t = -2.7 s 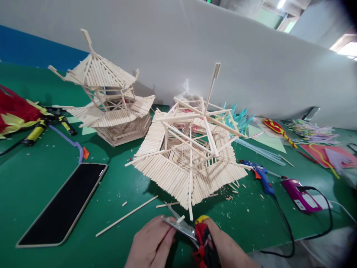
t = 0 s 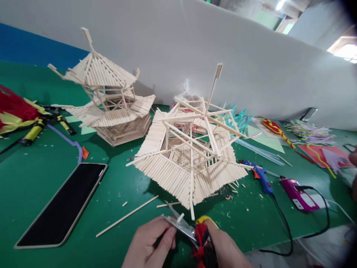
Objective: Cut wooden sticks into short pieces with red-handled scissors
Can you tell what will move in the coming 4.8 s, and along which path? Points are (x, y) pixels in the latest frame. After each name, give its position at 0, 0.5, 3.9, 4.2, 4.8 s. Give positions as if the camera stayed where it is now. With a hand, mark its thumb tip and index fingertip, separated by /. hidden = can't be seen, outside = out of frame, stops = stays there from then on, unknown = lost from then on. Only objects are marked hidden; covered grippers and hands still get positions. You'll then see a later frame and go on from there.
red and yellow handled scissors: (199, 237) (200, 240) (241, 202) stops
short wooden stick piece: (176, 223) (176, 228) hidden hidden (191, 219)
left hand: (176, 228)/(177, 249) (178, 230)/(179, 242) unknown
right hand: (200, 264)/(197, 234) (196, 252)/(194, 233) unknown

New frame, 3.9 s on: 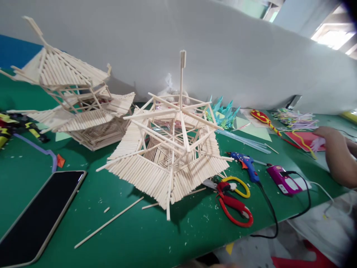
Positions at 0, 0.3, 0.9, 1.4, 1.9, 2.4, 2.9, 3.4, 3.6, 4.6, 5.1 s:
long wooden stick: (109, 222) (109, 222) (109, 222) (109, 222) (109, 222) (109, 222) (109, 222) (109, 222) (110, 222) (167, 236) (148, 229)
short wooden stick piece: hidden hidden (173, 217) (177, 211) (178, 210) (181, 212) (176, 209) stops
short wooden stick piece: hidden (193, 212) (186, 212) (186, 211) (182, 214) (184, 215) (194, 205) (196, 205) (193, 202) (189, 215) (215, 187)

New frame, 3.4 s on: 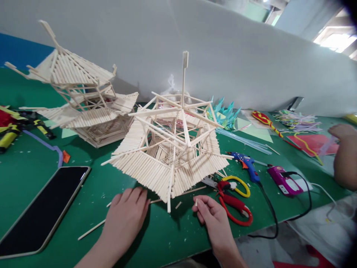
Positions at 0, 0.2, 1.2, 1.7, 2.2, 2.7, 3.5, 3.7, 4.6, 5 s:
long wooden stick: (103, 222) (111, 217) (165, 231) hidden hidden hidden hidden hidden hidden hidden
short wooden stick piece: (196, 203) (193, 200) (189, 211) (214, 181) (190, 128) (183, 132) stops
left hand: (147, 199)/(147, 197) (133, 203)/(137, 199) (182, 218)/(181, 228) unknown
right hand: (197, 199)/(193, 201) (193, 201)/(191, 202) (189, 211)/(188, 213) (209, 186)/(209, 178) (191, 128)/(182, 127) (189, 134)/(178, 126) (188, 132)/(177, 128) (188, 132)/(177, 127) (187, 134)/(178, 130) (186, 137)/(178, 131)

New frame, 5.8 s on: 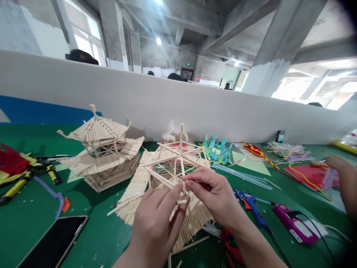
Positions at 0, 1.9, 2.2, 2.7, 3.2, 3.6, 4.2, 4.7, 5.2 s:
long wooden stick: (165, 205) hidden hidden hidden hidden outside outside outside outside
short wooden stick piece: (184, 183) (221, 266) (218, 262) (221, 264) (220, 262) (216, 257) (217, 255) (215, 256) (212, 252)
right hand: (187, 183)/(180, 181) outside/(216, 265) (216, 267)/(213, 260) (219, 266)/(215, 264) (217, 265)/(214, 267) (215, 261)/outside (214, 255)/(219, 266) (212, 252)/(217, 262) (211, 253)/(213, 261)

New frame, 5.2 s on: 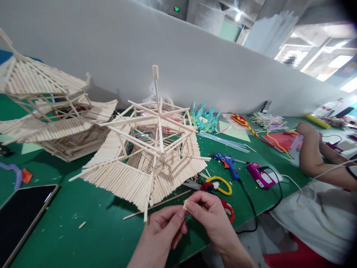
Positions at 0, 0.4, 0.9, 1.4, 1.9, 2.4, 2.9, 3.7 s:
red and yellow handled scissors: (208, 189) (208, 189) (208, 189) (208, 189) (208, 189) (209, 192) (227, 203) (212, 227)
long wooden stick: (182, 218) (180, 214) (179, 213) (175, 214) (164, 223) (166, 226) (170, 224) (167, 222)
short wooden stick piece: (186, 204) (185, 204) (184, 203) (189, 194) (185, 204) stops
left hand: (189, 208)/(190, 224) (187, 208)/(189, 212) (185, 208)/(188, 210) (183, 211)/(183, 216) (171, 222)/(176, 223) (174, 224)/(177, 228) (177, 219)/(181, 227) (176, 215)/(178, 219)
right hand: (185, 205)/(187, 210) (184, 206)/(183, 208) (183, 203)/(183, 207) (188, 195)/(186, 201) (197, 200)/(194, 196) (219, 191)/(215, 185) (236, 202)/(231, 195) (217, 259)/(209, 228)

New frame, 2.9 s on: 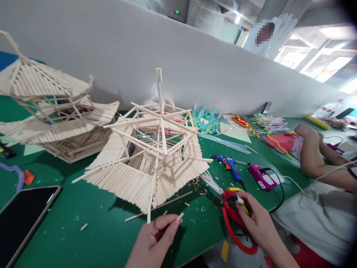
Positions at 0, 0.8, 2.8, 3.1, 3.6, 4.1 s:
red and yellow handled scissors: (229, 204) (215, 229) (177, 249) (175, 245) (174, 250) (175, 249)
long wooden stick: (173, 226) (170, 224) (138, 254) (140, 247) stops
left hand: (180, 221)/(183, 228) (179, 216)/(180, 220) (149, 246)/(153, 265) (148, 246)/(156, 254) (146, 249)/(150, 263) (148, 243)/(152, 258)
right hand: (238, 204)/(233, 196) (220, 261)/(211, 229) outside/(183, 243) (182, 267)/(179, 243) (184, 266)/(179, 244) outside/(179, 245)

